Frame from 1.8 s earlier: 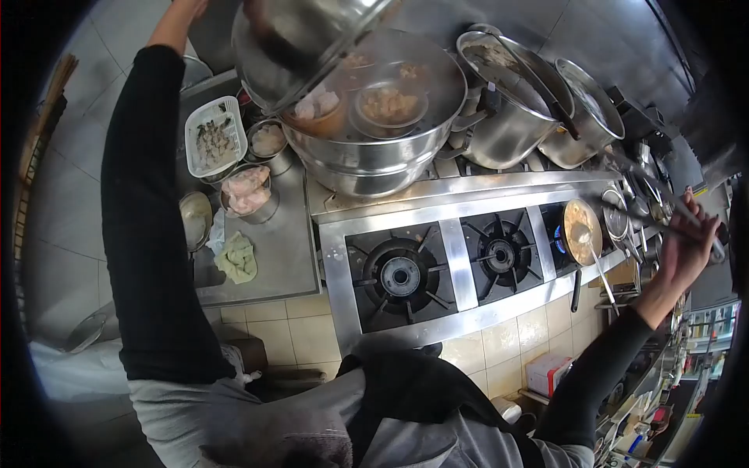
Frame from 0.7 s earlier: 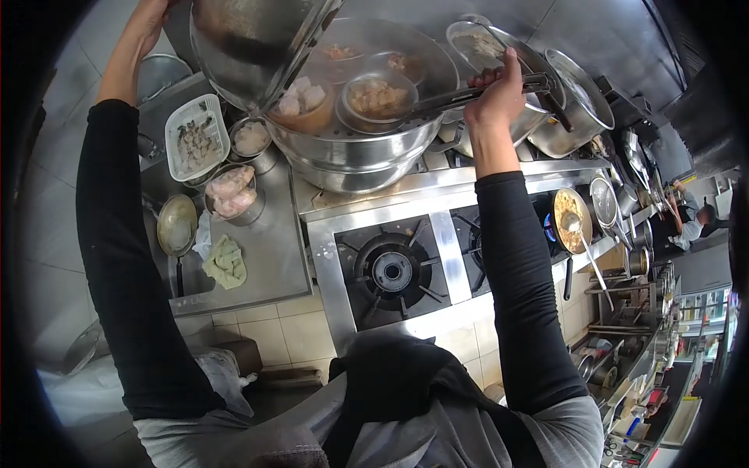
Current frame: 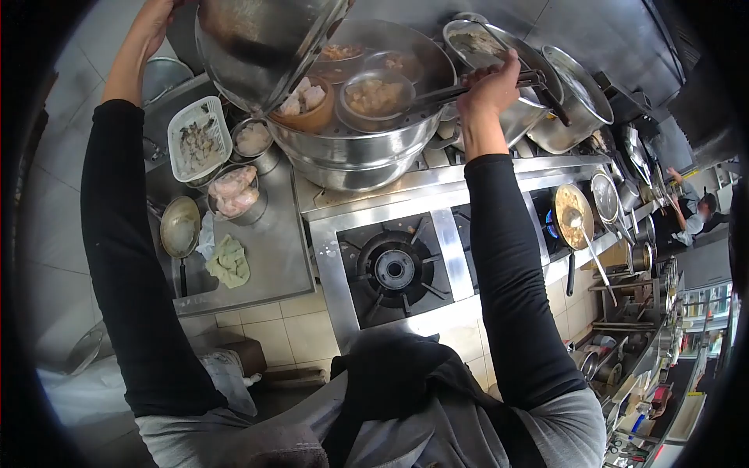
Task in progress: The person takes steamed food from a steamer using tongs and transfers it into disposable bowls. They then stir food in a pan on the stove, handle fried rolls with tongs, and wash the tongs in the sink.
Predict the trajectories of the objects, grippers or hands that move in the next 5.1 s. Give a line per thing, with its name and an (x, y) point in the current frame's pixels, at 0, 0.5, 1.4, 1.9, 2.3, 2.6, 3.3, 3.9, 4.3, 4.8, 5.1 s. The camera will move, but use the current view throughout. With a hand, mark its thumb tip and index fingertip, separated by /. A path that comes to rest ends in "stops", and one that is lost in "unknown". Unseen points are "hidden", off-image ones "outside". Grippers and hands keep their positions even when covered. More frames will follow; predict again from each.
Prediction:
domed steel steamer lid: (264, 47) (261, 46) (461, 140) (518, 288) hidden hidden hidden hidden hidden hidden hidden
long metal tongs: (466, 90) (478, 67) (626, 349) outside outside outside outside outside outside outside outside
small steel bowl: (377, 96) (375, 71) (587, 286) (551, 438) outside stops
right hand: (512, 55)/(493, 64) (538, 30)/(519, 43) (670, 372)/(650, 374) unknown

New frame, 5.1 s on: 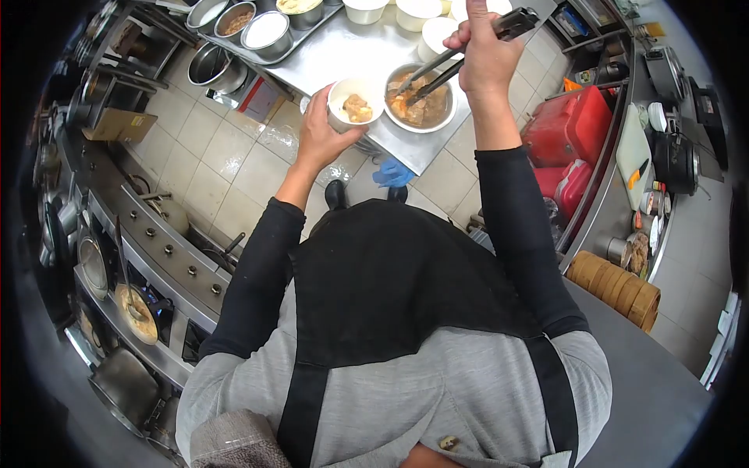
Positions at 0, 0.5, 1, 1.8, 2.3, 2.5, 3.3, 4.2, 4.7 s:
long metal tongs: (454, 58) (459, 55) (431, 39) (453, 50) (457, 50) (464, 43) (498, 66) (487, 58) (489, 48)
right hand: outside/(476, 28) outside/(494, 22) outside outside/(476, 16) outside/(476, 18) outside/(502, 8) (522, 9)/(519, 43) outside/(512, 32) outside/(520, 13)

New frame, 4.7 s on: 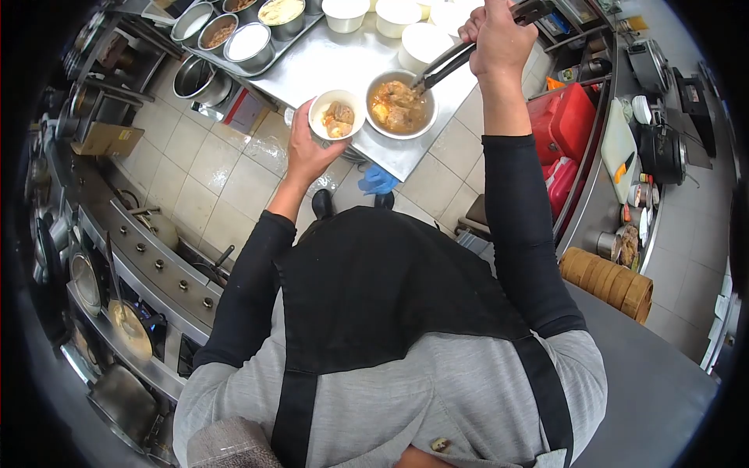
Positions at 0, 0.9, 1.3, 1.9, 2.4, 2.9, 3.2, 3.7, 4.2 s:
long metal tongs: (466, 51) (339, 64) (458, 36) (463, 71) (439, 61) (465, 58) (440, 54) (466, 72) (449, 65)
right hand: outside/(495, 15) outside/(335, 19) outside/(487, 2) (480, 22)/(477, 47) (459, 1)/(455, 31) outside/(500, 27) outside/(471, 19) (498, 19)/(493, 48) (459, 9)/(465, 40)

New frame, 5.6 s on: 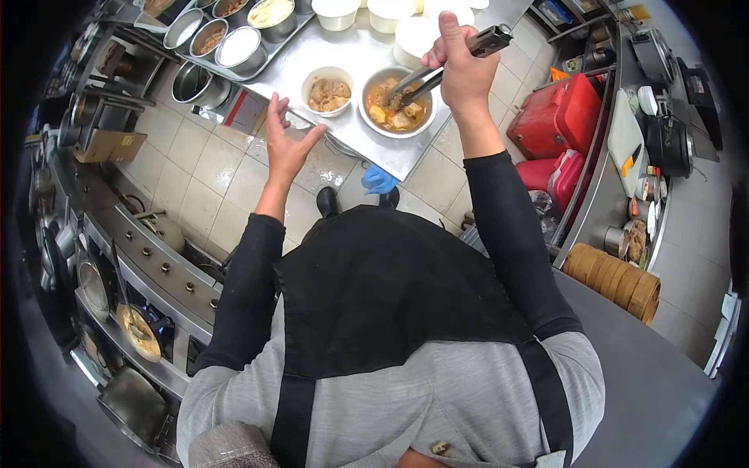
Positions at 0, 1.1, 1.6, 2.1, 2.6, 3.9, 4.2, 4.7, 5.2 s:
long metal tongs: (435, 70) (525, 101) (463, 120) (470, 101) (451, 80) (464, 109) (478, 137) stops
small steel bowl: (398, 103) (398, 103) (396, 105) (391, 95) (368, 83) (389, 95) (414, 115) (421, 112) (423, 109)
white disposable bowl: (336, 12) (336, 12) (336, 12) (336, 12) (336, 12) (336, 12) (336, 12) (336, 7) (302, 142)
left hand: (323, 129)/(276, 96) (313, 154)/(309, 144) (370, 128)/(368, 129) (359, 129)/(359, 128) (340, 122)/(343, 120) (356, 129)/(361, 125) (377, 137)/(384, 138) (346, 28)/(333, 10) (304, 169)/(285, 162)
right hand: (448, 15)/(449, 43) (527, 54)/(528, 73) (433, 97)/(437, 100) (434, 80)/(440, 81) (411, 60)/(417, 61) (431, 86)/(436, 86) (452, 112)/(456, 112) (459, 114)/(460, 116) (458, 112)/(462, 115)

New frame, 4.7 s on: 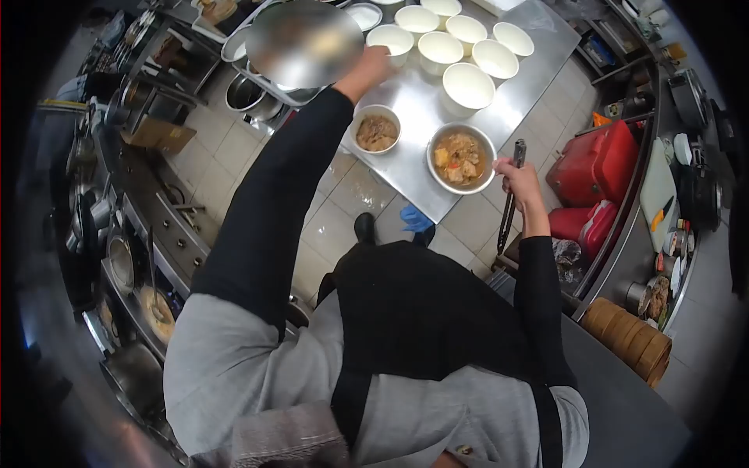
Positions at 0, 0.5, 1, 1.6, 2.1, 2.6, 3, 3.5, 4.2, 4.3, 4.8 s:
long metal tongs: (510, 197) (512, 194) (512, 195) (533, 178) (499, 142) (522, 188) (565, 202) (498, 191) (292, 330) (284, 346) (272, 273)
small steel bowl: (461, 159) (463, 157) (464, 162) (477, 142) (447, 130) (490, 112) (539, 142) (414, 157) (353, 467) outside hidden
white disposable bowl: (389, 46) (346, 180) (388, 159) (431, 164) (426, 157) (403, 156) (389, 112) (383, 99) stops
left hand: (397, 68)/(386, 48) (346, 203)/(329, 196) (391, 184)/(371, 167) (435, 187)/(423, 140) (435, 179)/(404, 130) (412, 179)/(382, 134) (404, 137)/(367, 99) (389, 204)/(393, 200) (365, 461)/(366, 459) outside (282, 430)/(296, 434)
right hand: (497, 165)/(498, 166) (496, 163)/(499, 166) (495, 170)/(500, 169) (513, 151)/(520, 157) (490, 147)/(499, 147) (524, 137)/(526, 140) (561, 171)/(562, 174) (464, 161)/(475, 163) (276, 343)/(277, 330) (268, 354)/(271, 344) (251, 276)/(267, 270)

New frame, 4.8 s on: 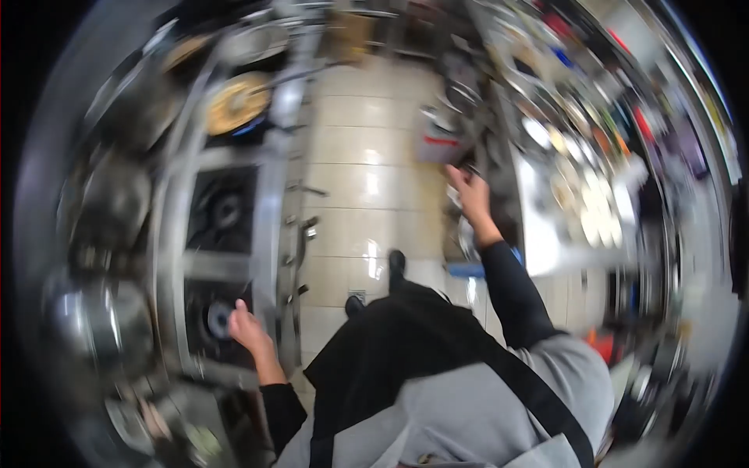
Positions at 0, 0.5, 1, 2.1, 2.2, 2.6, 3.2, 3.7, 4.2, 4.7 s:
domed steel steamer lid: (82, 322) (82, 322) (82, 322) (82, 322) (78, 315) (70, 309) (72, 361) (72, 361) (63, 341) (84, 302)
long metal tongs: (462, 187) (476, 182) (492, 145) (416, 99) (391, 105) (120, 146) (50, 318) (77, 359) hidden (527, 253)
bamboo basket of dumplings: hidden hidden hidden hidden hidden (90, 337) (90, 337) (94, 374) (56, 275) (468, 227)
left hand: (236, 303)/(245, 323) (327, 247)/(329, 250) (330, 221)/(330, 224) (51, 345)/(50, 353) unknown
right hand: (451, 171)/(456, 182) (472, 172)/(474, 176) (488, 138)/(493, 140) (418, 67)/(413, 73) (379, 82)/(384, 92) (104, 85)/(111, 104) unknown

